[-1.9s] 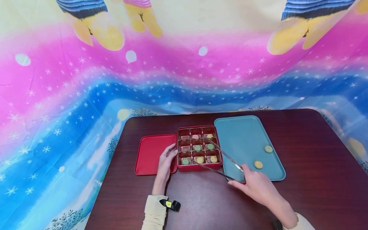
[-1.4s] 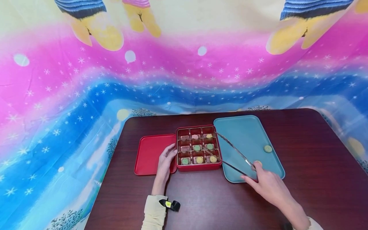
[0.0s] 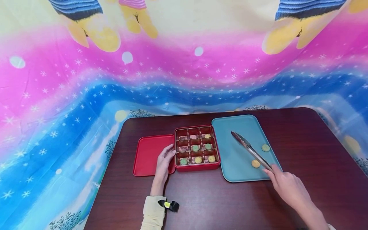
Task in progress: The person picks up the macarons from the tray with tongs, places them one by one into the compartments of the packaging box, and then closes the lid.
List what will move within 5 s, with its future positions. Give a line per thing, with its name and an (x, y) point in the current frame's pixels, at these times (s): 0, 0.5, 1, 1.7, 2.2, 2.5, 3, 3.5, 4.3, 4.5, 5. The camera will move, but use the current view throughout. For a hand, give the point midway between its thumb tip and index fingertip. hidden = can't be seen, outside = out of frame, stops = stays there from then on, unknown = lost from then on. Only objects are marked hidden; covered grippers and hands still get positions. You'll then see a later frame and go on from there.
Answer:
metal tongs with red handles: (262, 161) (269, 163) (276, 165) (284, 168) (285, 169) (285, 170) (282, 172) (280, 177) (283, 178) (284, 178) (283, 174)
yellow macaron: (256, 164) (256, 164) (256, 164) (256, 164) (256, 164) (256, 164) (256, 164) (256, 164) (258, 163) (259, 161) (260, 156)
right hand: (271, 174) (277, 176) (284, 177) (293, 180) (294, 181) (294, 181) (291, 182) (289, 189) (296, 192) (297, 192) (295, 187)

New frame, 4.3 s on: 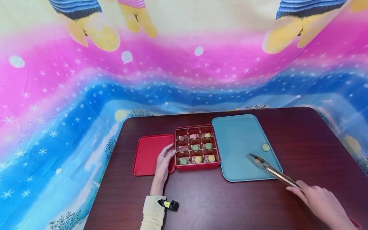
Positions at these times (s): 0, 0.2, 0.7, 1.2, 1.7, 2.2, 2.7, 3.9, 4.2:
metal tongs with red handles: (283, 178) (284, 178) (283, 173) (278, 167) (267, 159) (260, 154) (250, 150) (213, 145) (207, 146)
yellow macaron: (258, 162) (259, 161) (260, 156) (255, 150) (245, 142) (238, 137) (228, 135) (194, 135) (188, 137)
right hand: (297, 192) (297, 192) (295, 187) (290, 181) (278, 172) (269, 165) (260, 162) (224, 157) (217, 157)

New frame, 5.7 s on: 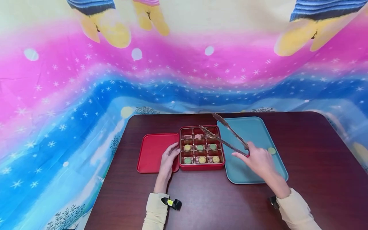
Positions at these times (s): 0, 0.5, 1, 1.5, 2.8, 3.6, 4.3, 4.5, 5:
metal tongs with red handles: (237, 145) (251, 150) (262, 153) (269, 152) (290, 169) (291, 169) (285, 164) (281, 160) (272, 153)
pale green macaron: (271, 151) (271, 151) (271, 151) (271, 151) (271, 151) (272, 149) (266, 144) (263, 140) (253, 133)
right hand: (243, 154) (259, 159) (269, 162) (277, 164) (298, 178) (298, 178) (292, 171) (288, 168) (279, 163)

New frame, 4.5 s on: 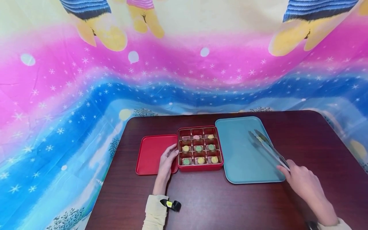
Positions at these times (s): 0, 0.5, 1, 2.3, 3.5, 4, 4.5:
metal tongs with red handles: (278, 159) (269, 153) (257, 148) (215, 140) (202, 142) (222, 134) (249, 141)
pale green macaron: (260, 139) (250, 133) (238, 129) (196, 130) (185, 136) stops
right hand: (286, 167) (276, 162) (264, 156) (224, 150) (210, 150) (228, 141) (252, 145)

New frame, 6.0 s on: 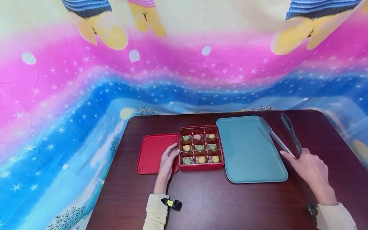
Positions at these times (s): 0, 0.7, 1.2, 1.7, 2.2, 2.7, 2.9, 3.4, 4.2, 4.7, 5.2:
metal tongs with red handles: (293, 149) (302, 157) (304, 161) (305, 164) (307, 167) stops
left hand: (180, 146) (180, 147) (180, 147) (180, 147) (161, 146) (146, 153) (141, 153) (132, 154) (138, 159) (138, 164) (133, 168)
right hand: (296, 158) (306, 164) (306, 169) (303, 173) (291, 147) (254, 133) (241, 132) (208, 139) (175, 161) (170, 172) (168, 172)

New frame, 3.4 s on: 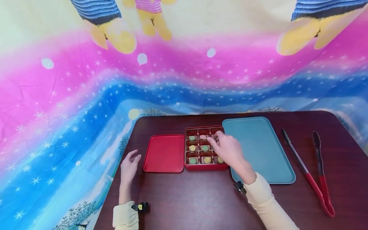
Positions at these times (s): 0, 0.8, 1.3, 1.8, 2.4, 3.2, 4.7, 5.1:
red square box lid: (165, 153) (165, 153) (165, 153) (161, 157) (158, 160) (154, 160) (186, 133) (196, 125)
left hand: (140, 153) (145, 158) (145, 163) (140, 166) (137, 170) (133, 170) (167, 141) (177, 135)
right hand: (213, 139) (181, 160) (176, 171) (174, 171) (173, 166) (174, 164) (210, 134) (222, 129)

